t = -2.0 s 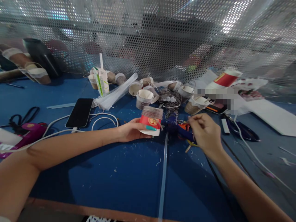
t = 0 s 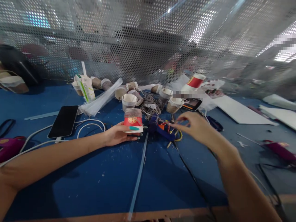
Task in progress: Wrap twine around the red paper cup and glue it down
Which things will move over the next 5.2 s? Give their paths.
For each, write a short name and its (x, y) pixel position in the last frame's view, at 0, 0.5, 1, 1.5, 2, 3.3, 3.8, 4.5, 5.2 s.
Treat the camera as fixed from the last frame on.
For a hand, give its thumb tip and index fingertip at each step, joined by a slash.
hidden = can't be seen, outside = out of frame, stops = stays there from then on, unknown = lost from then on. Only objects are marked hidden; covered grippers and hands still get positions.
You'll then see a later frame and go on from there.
red paper cup partly wrapped in twine: (133, 121) (136, 123) (135, 123) (135, 122) (134, 122) (147, 103) (148, 105) (133, 126) (131, 124)
blue hot glue gun: (159, 129) (159, 129) (159, 129) (159, 129) (159, 129) (164, 121) (193, 107) (178, 125) (164, 143)
left hand: (133, 128)/(139, 124) (133, 130)/(140, 125) (132, 129)/(139, 126) (133, 129)/(140, 126) (133, 129)/(140, 126) (149, 106)/(153, 105) (153, 109)/(152, 104) (131, 135)/(137, 129) (134, 135)/(138, 125)
right hand: (169, 123)/(177, 121) (191, 98)/(194, 97) (217, 91)/(210, 95) (145, 110)/(146, 105) (149, 99)/(147, 95) (164, 128)/(166, 121) (181, 112)/(187, 109) (162, 125)/(163, 134) (152, 141)/(155, 144)

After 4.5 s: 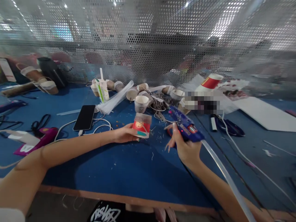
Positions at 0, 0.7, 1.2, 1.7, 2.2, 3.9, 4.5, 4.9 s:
blue hot glue gun: (185, 126) (170, 142) (171, 141) (171, 141) (172, 140) (163, 124) stops
left hand: (140, 133)/(146, 128) (143, 133)/(147, 125) (145, 137)/(148, 126) (143, 135)/(147, 125) (142, 135)/(146, 125) (139, 128)/(146, 125) stops
right hand: (170, 125)/(170, 134) (159, 140)/(162, 143) (160, 140)/(166, 145) (162, 139)/(168, 146) (163, 139)/(169, 145) (158, 139)/(161, 129) (159, 140)/(158, 137) (172, 130)/(163, 132)

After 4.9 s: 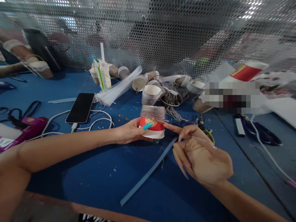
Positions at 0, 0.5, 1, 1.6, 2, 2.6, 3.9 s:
left hand: (149, 128)/(160, 123) (157, 135)/(161, 123) (158, 139)/(160, 122) (156, 140)/(161, 123) (157, 139)/(163, 124) (154, 138)/(161, 124) (153, 138)/(160, 124)
right hand: (204, 137)/(185, 137) (188, 146)/(178, 148) (197, 136)/(187, 142) (194, 128)/(190, 135) (193, 124)/(188, 131) (197, 127)/(189, 136) (192, 135)/(182, 144)

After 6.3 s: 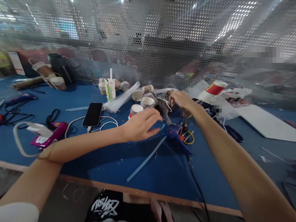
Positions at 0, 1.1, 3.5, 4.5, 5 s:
length of twine: hidden (182, 75) (157, 129) (154, 130) (155, 125)
left hand: (160, 129)/(161, 126) (174, 84)/(176, 89) (145, 134)/(145, 135) (153, 123)/(149, 123) (142, 130)/(141, 134)

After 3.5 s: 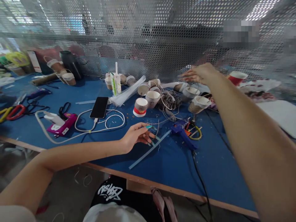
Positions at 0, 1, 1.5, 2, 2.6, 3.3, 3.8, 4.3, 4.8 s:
red paper cup partly wrapped in twine: (141, 107) (141, 107) (141, 107) (141, 107) (141, 106) (144, 105) (142, 110) (146, 113) (147, 113)
blue hot glue gun: (182, 134) (182, 134) (182, 134) (182, 134) (176, 128) (180, 119) (181, 119) (176, 122) (179, 130)
length of twine: (160, 121) (157, 123) (159, 119) (151, 121) stops
left hand: (149, 127)/(149, 128) (157, 116)/(153, 117) (146, 123)/(144, 127) (143, 131)/(138, 120) (144, 114)/(134, 100) (144, 110)/(144, 107) (145, 113)/(146, 109) (149, 117)/(148, 113) (150, 122)/(151, 114)

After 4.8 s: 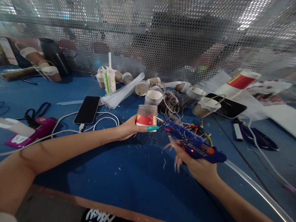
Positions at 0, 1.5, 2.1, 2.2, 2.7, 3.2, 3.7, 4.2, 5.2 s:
red paper cup partly wrapped in twine: (147, 118) (147, 119) (146, 119) (146, 119) (141, 111) (143, 112) (135, 105) (138, 107) (147, 120)
blue hot glue gun: (193, 142) (190, 143) (190, 140) (190, 140) (185, 127) (198, 145) (198, 145) (198, 145) hidden
length of twine: (155, 130) (155, 130) (155, 130) (155, 130) (155, 130) (155, 130) (143, 129) (150, 124) (174, 115)
left hand: (153, 129)/(152, 118) (153, 133)/(154, 119) (152, 133)/(154, 121) (151, 133)/(153, 120) (148, 121)/(143, 109) (149, 123)/(144, 110) (143, 113)/(136, 106) (144, 113)/(136, 106) (150, 132)/(146, 108)
right hand: (171, 145)/(172, 151) (172, 146)/(180, 164) (172, 143)/(181, 163) (173, 142)/(182, 163) (178, 131)/(188, 134) (199, 156)/(215, 150) (140, 132)/(147, 123) (148, 122)/(149, 129) (181, 106)/(185, 125)

